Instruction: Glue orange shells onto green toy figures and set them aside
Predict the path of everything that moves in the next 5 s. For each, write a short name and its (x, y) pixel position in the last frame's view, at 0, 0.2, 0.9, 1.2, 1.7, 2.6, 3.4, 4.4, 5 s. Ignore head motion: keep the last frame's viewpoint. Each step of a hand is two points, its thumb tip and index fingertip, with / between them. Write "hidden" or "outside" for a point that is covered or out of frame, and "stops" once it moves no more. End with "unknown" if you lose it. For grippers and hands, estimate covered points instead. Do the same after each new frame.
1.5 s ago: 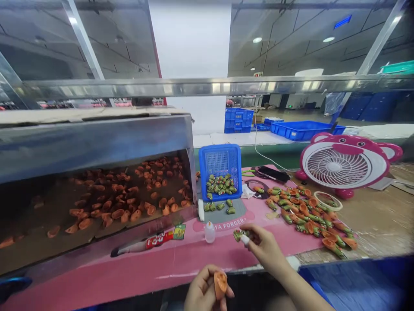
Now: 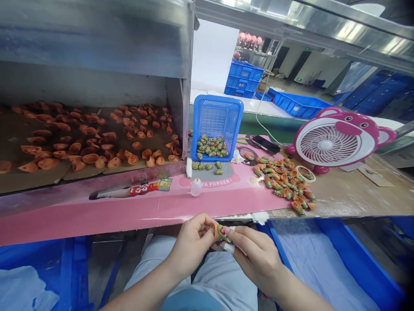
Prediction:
orange toy shell: (216, 232) (216, 236) (214, 242) (214, 248) (214, 249) (213, 244) (219, 239) (210, 230) (210, 228)
green toy figure: (223, 233) (223, 237) (222, 239) (222, 245) (222, 245) (223, 242) (227, 237) (220, 239) (219, 236)
left hand: (221, 227)/(220, 231) (221, 231)/(220, 236) (214, 238)/(217, 236) (216, 245)/(216, 242) (217, 244)/(215, 242) (213, 239)/(210, 239) (215, 248)/(223, 243) (210, 234)/(213, 230) (212, 234)/(213, 224)
right hand: (235, 244)/(224, 232) (233, 247)/(223, 235) (233, 247)/(221, 238) (237, 255)/(223, 244) (237, 255)/(223, 244) (228, 252)/(224, 241) (226, 238)/(228, 234) (226, 246)/(223, 234) (223, 244)/(221, 235)

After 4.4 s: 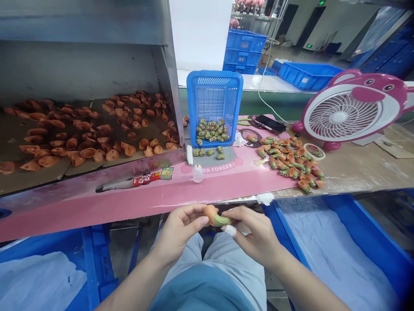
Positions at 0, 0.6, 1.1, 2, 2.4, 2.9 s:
left hand: (211, 218)/(214, 213) (214, 217)/(215, 208) (214, 217)/(216, 207) (214, 215)/(215, 203) stops
right hand: (228, 228)/(224, 217) (225, 226)/(223, 217) (225, 227)/(222, 216) (226, 227)/(224, 218) (224, 221)/(221, 213) (220, 226)/(225, 225)

